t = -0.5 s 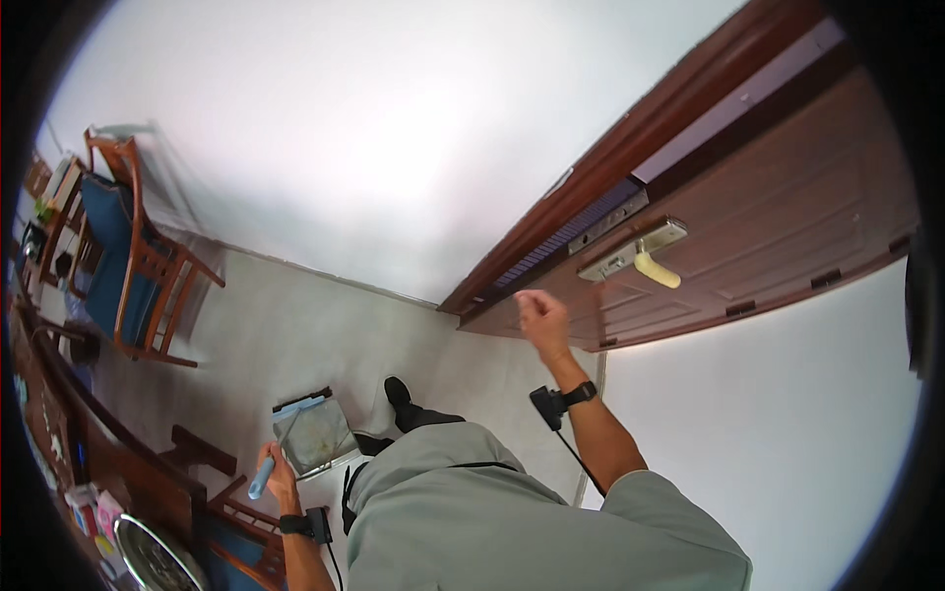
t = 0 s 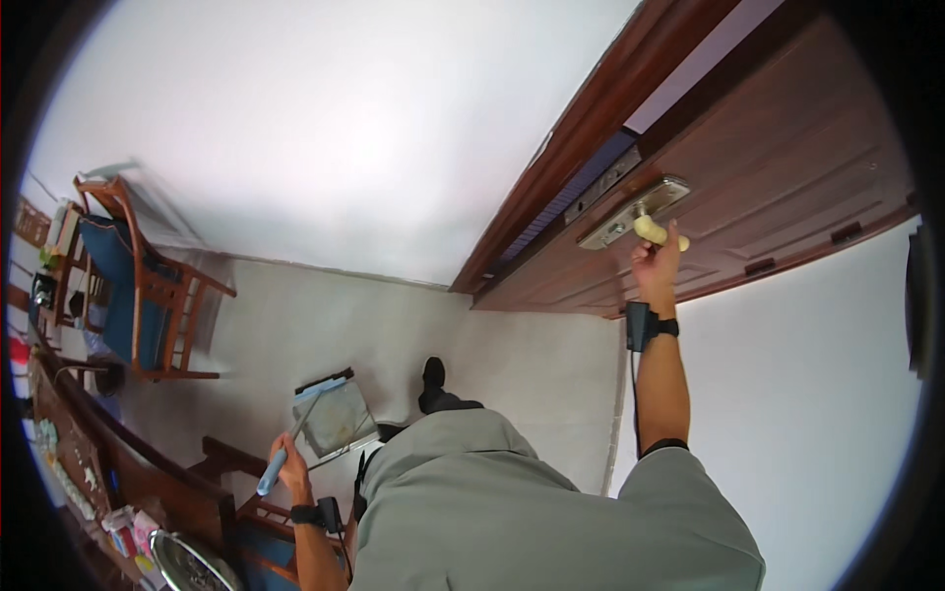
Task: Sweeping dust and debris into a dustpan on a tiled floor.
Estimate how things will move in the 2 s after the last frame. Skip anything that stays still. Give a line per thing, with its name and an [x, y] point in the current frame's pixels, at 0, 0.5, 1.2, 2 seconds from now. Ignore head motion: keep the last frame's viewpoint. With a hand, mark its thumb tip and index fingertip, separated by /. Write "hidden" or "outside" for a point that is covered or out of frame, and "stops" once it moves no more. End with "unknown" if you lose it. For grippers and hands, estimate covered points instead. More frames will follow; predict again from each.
blue-handled broom and dustpan set: [326, 414] [342, 380] [435, 316] [520, 271]
dark brown door: [716, 207] [689, 193] [670, 264] [668, 320]
left hand: [285, 437]/[286, 436] [304, 398]/[306, 402] [416, 320]/[411, 325] [509, 258]/[501, 263]
right hand: [670, 222]/[656, 228] [662, 226]/[660, 230] [663, 346]/[653, 335] [662, 418]/[659, 418]

